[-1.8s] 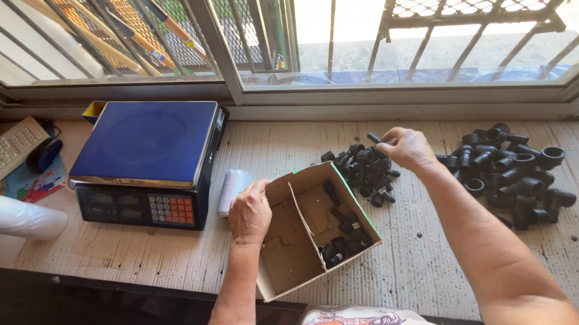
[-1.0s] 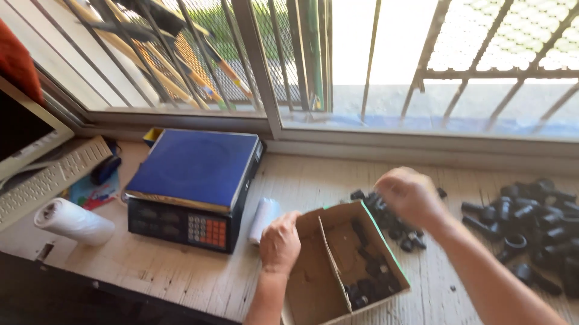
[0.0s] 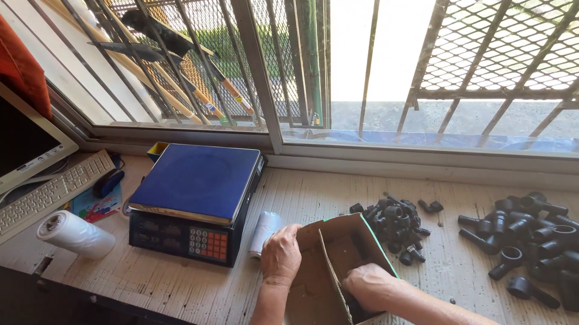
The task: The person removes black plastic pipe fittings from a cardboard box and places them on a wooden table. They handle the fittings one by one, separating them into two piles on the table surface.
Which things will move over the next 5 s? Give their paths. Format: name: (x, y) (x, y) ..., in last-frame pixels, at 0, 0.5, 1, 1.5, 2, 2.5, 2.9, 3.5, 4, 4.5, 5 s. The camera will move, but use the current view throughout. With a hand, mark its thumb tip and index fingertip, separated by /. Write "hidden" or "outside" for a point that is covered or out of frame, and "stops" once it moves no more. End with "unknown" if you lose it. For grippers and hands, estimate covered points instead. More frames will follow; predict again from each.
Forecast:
handful of black pipe fittings: hidden (362, 247) (405, 210) (414, 217) hidden hidden hidden hidden hidden hidden hidden
handful of black pipe fittings: hidden hidden hidden hidden hidden hidden (346, 278) (420, 226) (418, 230) (411, 216) hidden
right hand: (362, 297)/(357, 296) (377, 254)/(372, 237) (403, 214)/(417, 209) (410, 216)/(421, 218) (366, 281)/(361, 286) (364, 289)/(367, 294) (359, 293)/(361, 290) (422, 215)/(431, 226) (423, 228)/(422, 227) (415, 215)/(413, 208) (354, 274)/(357, 279)

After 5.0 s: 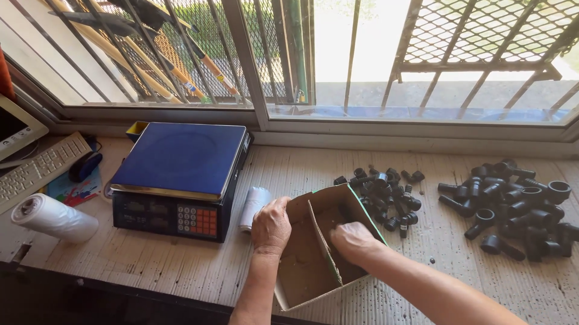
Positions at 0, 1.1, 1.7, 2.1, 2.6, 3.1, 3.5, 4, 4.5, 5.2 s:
straight black pipe fitting: hidden hidden (338, 220) (455, 244) outside outside outside hidden hidden hidden
black plastic pipe fitting: hidden hidden hidden (366, 267) (366, 267) (366, 267) (366, 267) (366, 267) (366, 267) (386, 213)
right hand: (342, 242)/(344, 247) (335, 229)/(334, 223) (332, 225)/(332, 208) (455, 245)/(458, 235) outside (491, 205)/(469, 195) (352, 251)/(355, 254) (393, 195)/(392, 186) (391, 195)/(395, 194) (338, 255)/(339, 246)

